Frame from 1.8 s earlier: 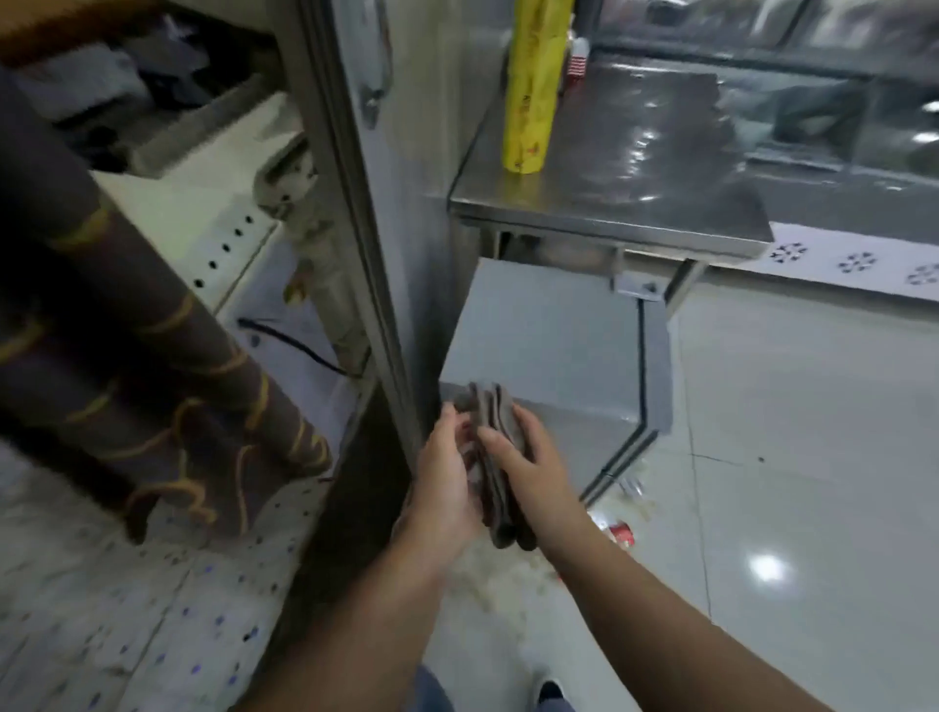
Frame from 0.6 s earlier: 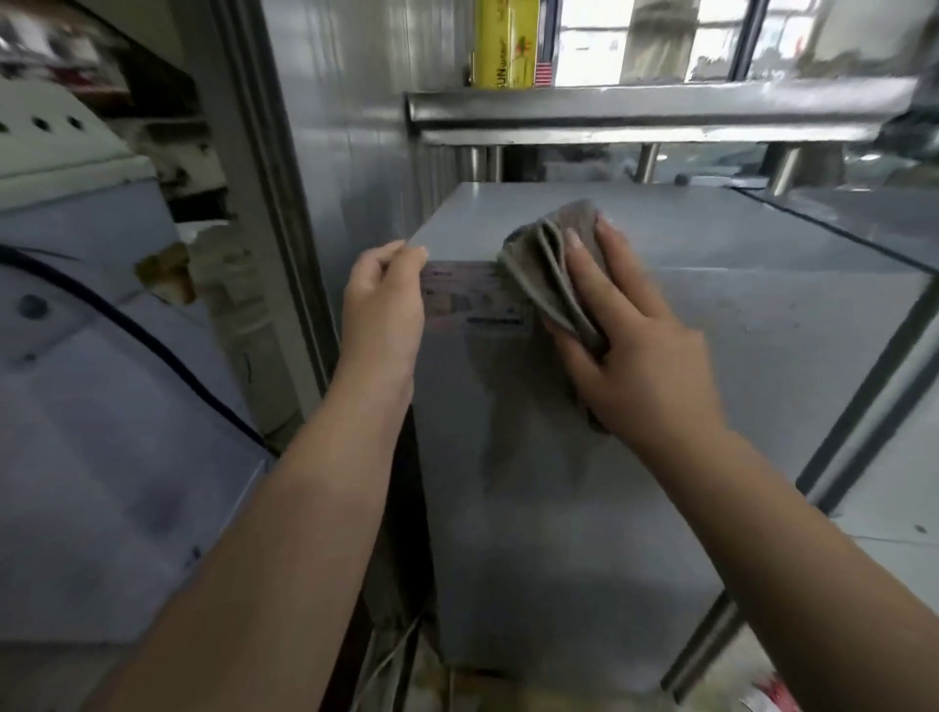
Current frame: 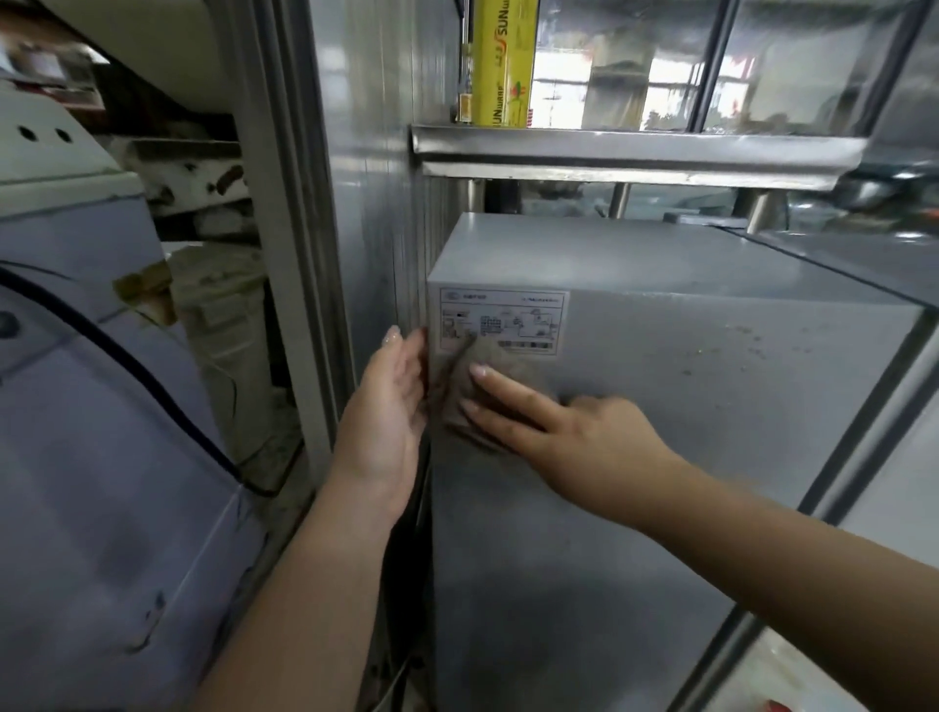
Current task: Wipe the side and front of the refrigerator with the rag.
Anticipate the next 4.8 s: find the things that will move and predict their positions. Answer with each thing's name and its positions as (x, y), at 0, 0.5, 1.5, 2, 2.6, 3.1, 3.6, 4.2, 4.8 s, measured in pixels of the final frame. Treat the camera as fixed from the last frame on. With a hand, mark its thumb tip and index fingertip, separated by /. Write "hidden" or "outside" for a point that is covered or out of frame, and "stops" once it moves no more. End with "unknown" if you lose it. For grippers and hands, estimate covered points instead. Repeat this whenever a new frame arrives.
gray-brown rag: (484, 391) (479, 396) (594, 387) (622, 389) (726, 366) (734, 342) (796, 349) (807, 343) (855, 435)
left hand: (401, 328)/(441, 317) (372, 325)/(438, 334) (531, 321)/(493, 271) (563, 356)/(524, 289) (651, 342)/(604, 280) (646, 347)/(606, 280) (701, 354)/(642, 281) (833, 366)/(764, 280) (832, 391)/(760, 298)
right hand: (541, 425)/(474, 400) (525, 430)/(468, 403) (648, 420)/(598, 376) (666, 434)/(633, 372) (734, 423)/(737, 346) (737, 397)/(743, 314) (792, 404)/(801, 326) (784, 397)/(803, 326) (851, 484)/(862, 416)

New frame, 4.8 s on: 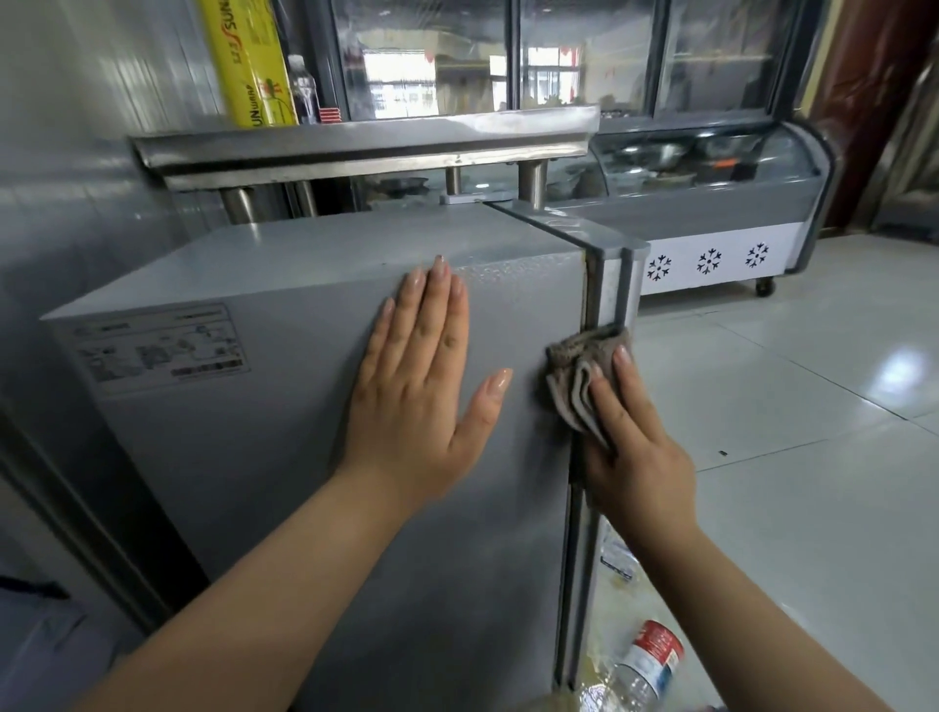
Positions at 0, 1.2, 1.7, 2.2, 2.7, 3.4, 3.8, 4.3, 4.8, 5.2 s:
gray-brown rag: (584, 379) (137, 411) (169, 456) (195, 507) (143, 440) (248, 553) (251, 608) (312, 529) (347, 522) (369, 521)
left hand: (497, 349)/(442, 269) (33, 477)/(140, 414) (9, 499)/(135, 448) (56, 521)/(119, 464) (34, 515)/(156, 491) (83, 524)/(180, 542) (96, 519)/(183, 550) (208, 479)/(133, 458) (223, 480)/(129, 463) (227, 497)/(148, 462)
right hand: (590, 424)/(584, 360) (186, 462)/(139, 396) (222, 503)/(166, 447) (237, 540)/(178, 504) (194, 483)/(139, 429) (300, 565)/(244, 552) (294, 610)/(255, 604) (359, 527)/(313, 522) (397, 513)/(352, 516) (416, 516)/(371, 513)

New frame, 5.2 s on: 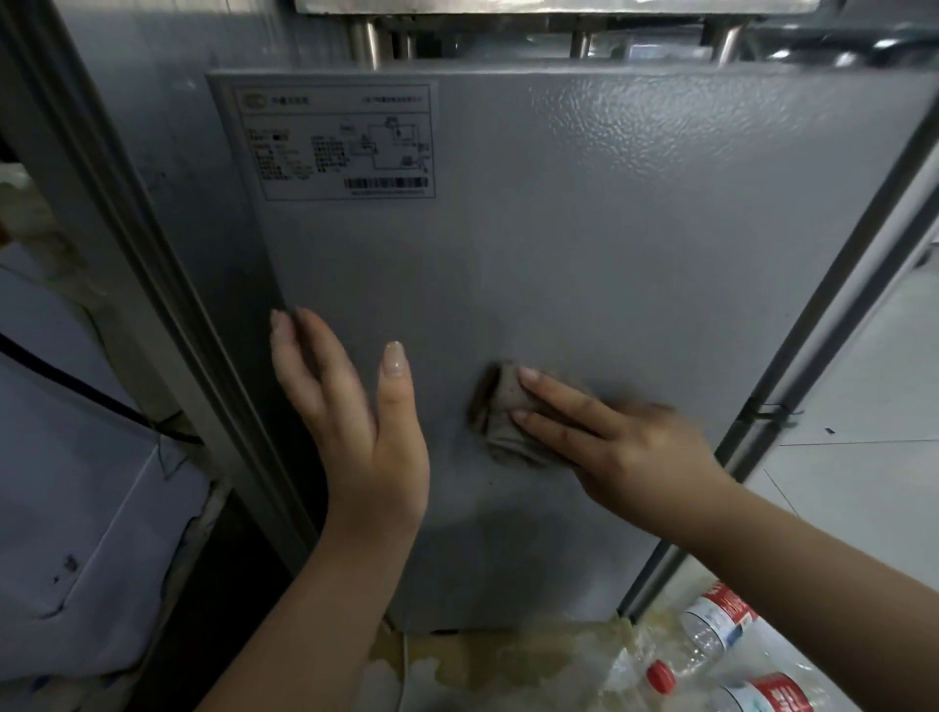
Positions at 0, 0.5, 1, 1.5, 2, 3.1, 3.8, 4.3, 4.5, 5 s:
gray-brown rag: (514, 415) (554, 436) (608, 401) (635, 413) (696, 378) (664, 427) (399, 439) (379, 473) (373, 506) (429, 457)
left hand: (395, 349)/(296, 301) (529, 371)/(441, 302) (606, 367)/(501, 293) (606, 368)/(500, 297) (742, 372)/(646, 272) (485, 429)/(391, 348) (278, 432)/(335, 411) (279, 452)/(344, 442) (277, 446)/(342, 438) (332, 470)/(354, 455)
right hand: (571, 420)/(514, 407) (579, 431)/(523, 420) (649, 413)/(602, 390) (679, 427)/(632, 403) (744, 414)/(703, 381) (718, 449)/(668, 412) (452, 445)/(399, 434) (430, 468)/(382, 466) (406, 503)/(367, 503) (469, 457)/(426, 452)

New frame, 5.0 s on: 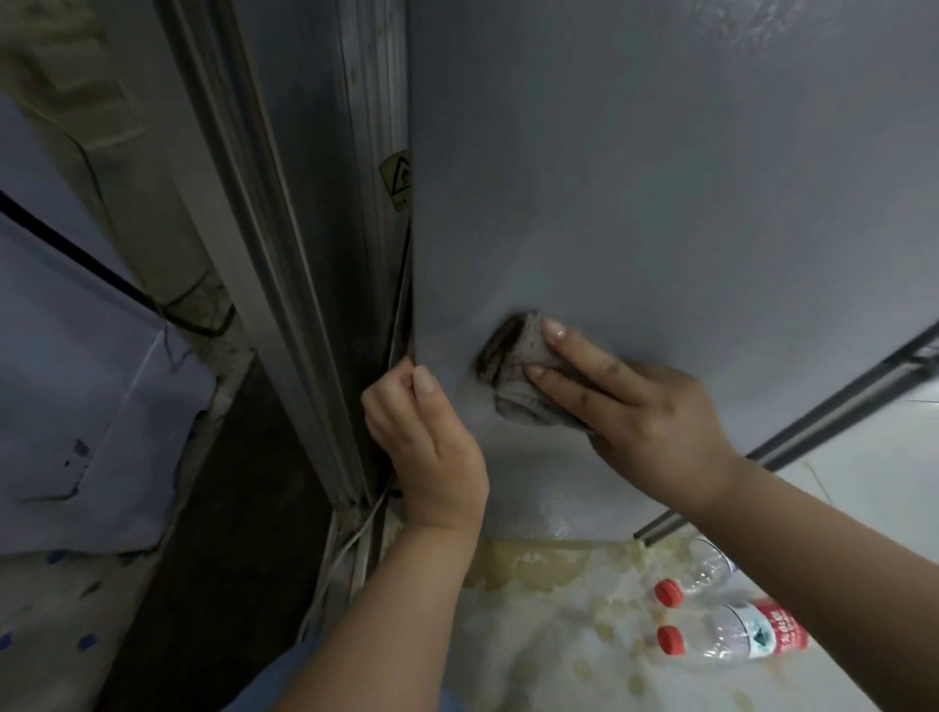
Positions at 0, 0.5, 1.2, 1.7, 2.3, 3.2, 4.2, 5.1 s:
gray-brown rag: (528, 370) (506, 425) (617, 359) (650, 409) (750, 372) (748, 429) (691, 437) (465, 489)
left hand: (414, 375)/(423, 360) (429, 358)/(436, 365) (459, 372)/(391, 368) (550, 376)/(473, 373) (768, 431)/(625, 376) (810, 451)/(712, 383) (608, 447)/(570, 376) (390, 476)/(414, 463)
right hand: (579, 374)/(525, 364) (550, 401)/(497, 415) (673, 375)/(624, 355) (701, 409)/(644, 399) (781, 393)/(753, 370) (775, 454)/(740, 436) (737, 447)/(691, 433) (504, 500)/(464, 480)

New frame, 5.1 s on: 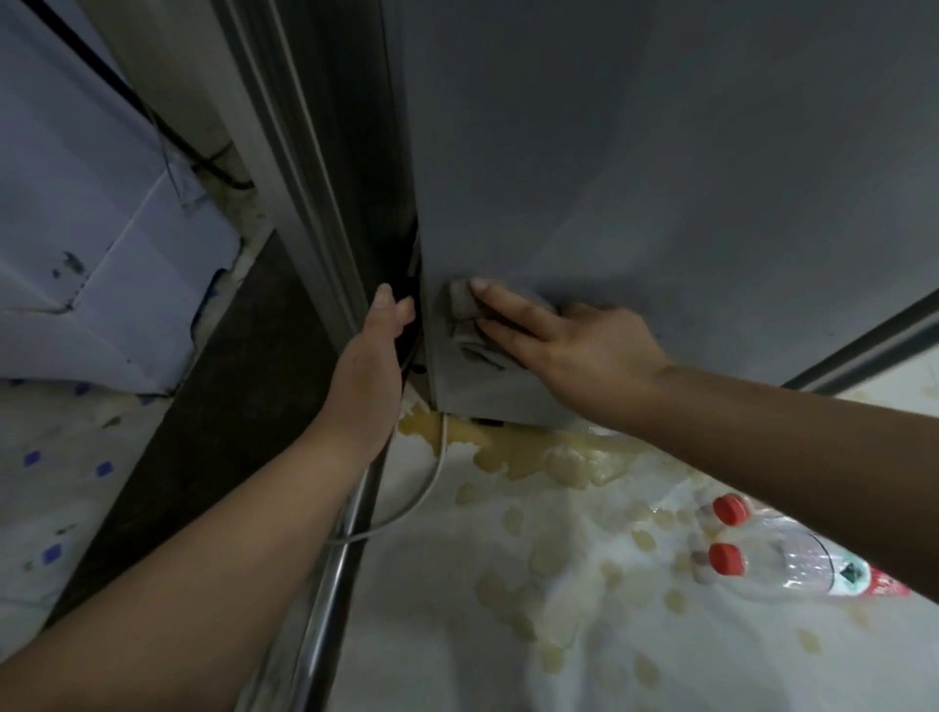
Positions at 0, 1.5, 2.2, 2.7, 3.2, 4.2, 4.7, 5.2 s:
gray-brown rag: (484, 323) (532, 303) (513, 422) (535, 294) (544, 428) (574, 403) (638, 400) (614, 381)
left hand: (386, 288)/(424, 293) (407, 324)/(434, 297) (443, 343)/(439, 324) (476, 320)/(444, 286) (502, 339)/(470, 309) (567, 368)/(531, 301) (596, 403)/(555, 335) (654, 372)/(613, 284)
right hand: (535, 338)/(485, 314) (583, 322)/(533, 299) (540, 430)/(492, 394) (579, 330)/(528, 297) (562, 440)/(519, 398) (595, 412)/(548, 377) (679, 410)/(635, 398) (631, 391)/(588, 370)

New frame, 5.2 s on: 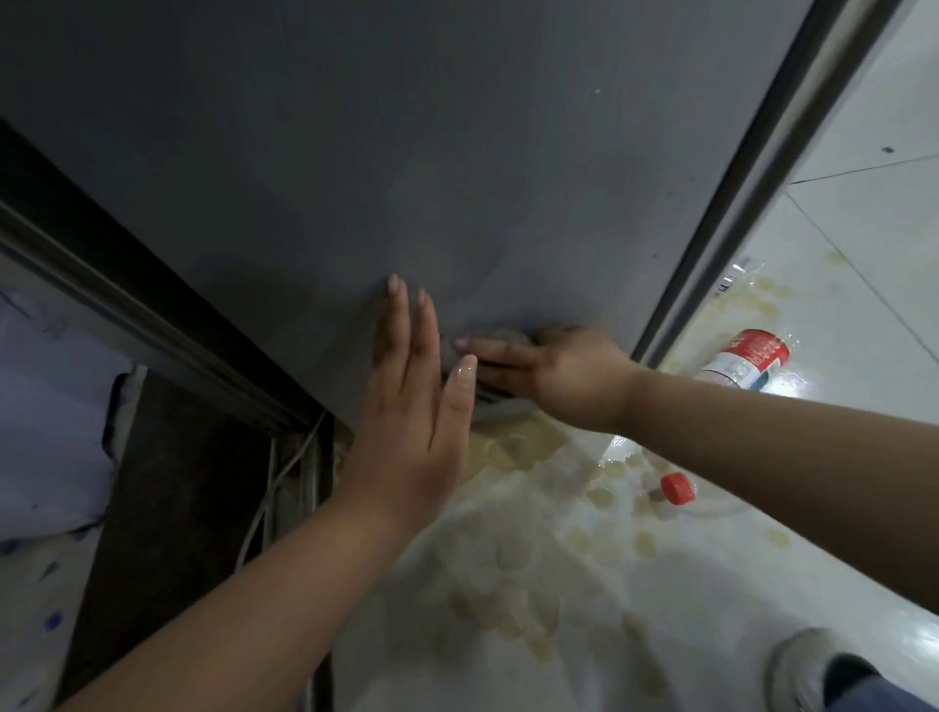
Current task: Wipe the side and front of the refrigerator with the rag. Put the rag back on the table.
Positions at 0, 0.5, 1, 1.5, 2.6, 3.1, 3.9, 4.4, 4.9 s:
gray-brown rag: (491, 364) (568, 378) (569, 246) (593, 395) (588, 400) (560, 382) (493, 477) hidden hidden
left hand: (467, 361)/(410, 284) (507, 381)/(458, 303) (577, 290)/(517, 187) (588, 383)/(551, 296) (607, 293)/(650, 173) (596, 306)/(624, 207) (319, 341)/(360, 405) unknown
right hand: (509, 369)/(466, 361) (581, 389)/(553, 379) (624, 244)/(561, 242) (603, 393)/(575, 372) (587, 410)/(607, 376) (563, 356)/(570, 343) (453, 396)/(435, 399) unknown

